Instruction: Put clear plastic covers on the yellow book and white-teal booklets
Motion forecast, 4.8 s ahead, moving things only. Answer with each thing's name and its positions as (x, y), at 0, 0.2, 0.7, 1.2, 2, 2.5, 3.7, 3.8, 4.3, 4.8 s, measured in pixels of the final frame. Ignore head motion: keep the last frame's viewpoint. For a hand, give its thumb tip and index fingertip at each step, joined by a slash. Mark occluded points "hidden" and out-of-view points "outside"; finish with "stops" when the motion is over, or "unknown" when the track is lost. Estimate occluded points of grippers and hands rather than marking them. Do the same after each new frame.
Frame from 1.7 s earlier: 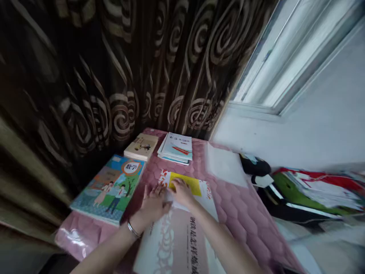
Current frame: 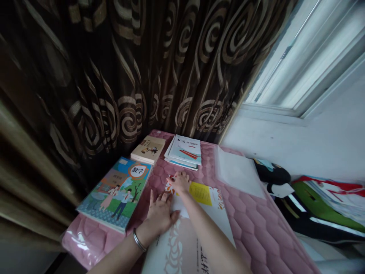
left hand: (179, 210)/(174, 196) (179, 210)/(175, 196) (179, 210)/(174, 196) (179, 210)/(175, 196) (227, 225)/(217, 207) (227, 226)/(216, 207) (226, 227)/(216, 207) (226, 226)/(216, 207) (175, 233)/(177, 215) (141, 233)/(150, 223)
right hand: (168, 178)/(175, 176) (166, 187)/(173, 179) (169, 173)/(176, 175) (194, 202)/(192, 193) (218, 203)/(221, 202) (217, 190)/(222, 191) (218, 205)/(221, 207) (218, 201)/(221, 205) (232, 251)/(227, 239) outside

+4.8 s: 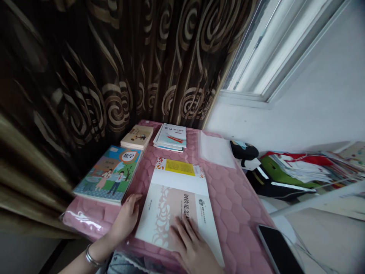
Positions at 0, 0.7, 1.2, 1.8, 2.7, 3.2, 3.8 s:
yellow book with orange-patterned borders: (179, 199) (178, 195) (177, 184) (178, 193) (178, 199) (179, 194) (172, 188)
left hand: (136, 204)/(143, 196) (138, 218)/(143, 208) (169, 221)/(173, 219) (184, 256)/(187, 246) (162, 162)/(156, 159) (160, 160)/(156, 158) (146, 191)/(145, 189)
right hand: (170, 251)/(170, 228) (181, 237)/(172, 223) (188, 208)/(179, 200) (188, 229)/(176, 217) (173, 246)/(172, 236) (182, 245)/(175, 232) (215, 192)/(204, 193)

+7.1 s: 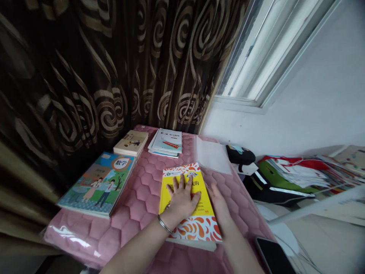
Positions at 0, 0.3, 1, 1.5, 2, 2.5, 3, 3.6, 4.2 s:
yellow book with orange-patterned borders: (187, 205) (187, 206) (184, 206) (179, 202) stops
left hand: (200, 193)/(191, 176) (194, 195)/(188, 181) (163, 190)/(160, 182) (163, 181)/(162, 175) (179, 186)/(183, 177) (171, 175)/(170, 167) (173, 202)/(172, 187) (181, 212)/(178, 194) (162, 230)/(172, 210)

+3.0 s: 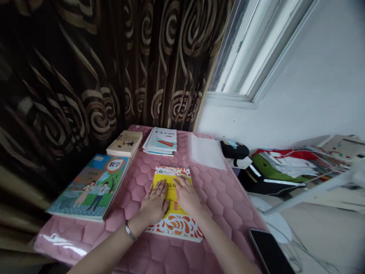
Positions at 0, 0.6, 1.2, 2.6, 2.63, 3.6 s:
left hand: (168, 201)/(167, 186) (177, 210)/(173, 193) (158, 230)/(167, 209) (169, 183)/(168, 171) (169, 183)/(168, 172) unknown
right hand: (178, 188)/(173, 179) (180, 175)/(181, 168) (170, 196)/(173, 184) (175, 202)/(177, 188) (174, 199)/(176, 186) (186, 188)/(190, 179)

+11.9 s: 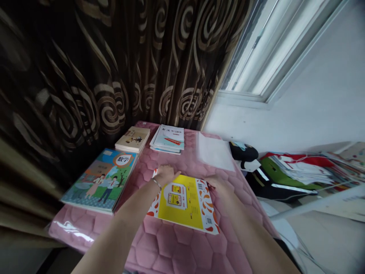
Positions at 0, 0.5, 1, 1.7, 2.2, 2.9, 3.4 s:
left hand: (181, 172)/(171, 173) (181, 172)/(172, 173) (160, 175)/(162, 171) (155, 216)/(157, 193) (153, 214)/(157, 195) (154, 178)/(153, 184) (155, 166)/(154, 167)

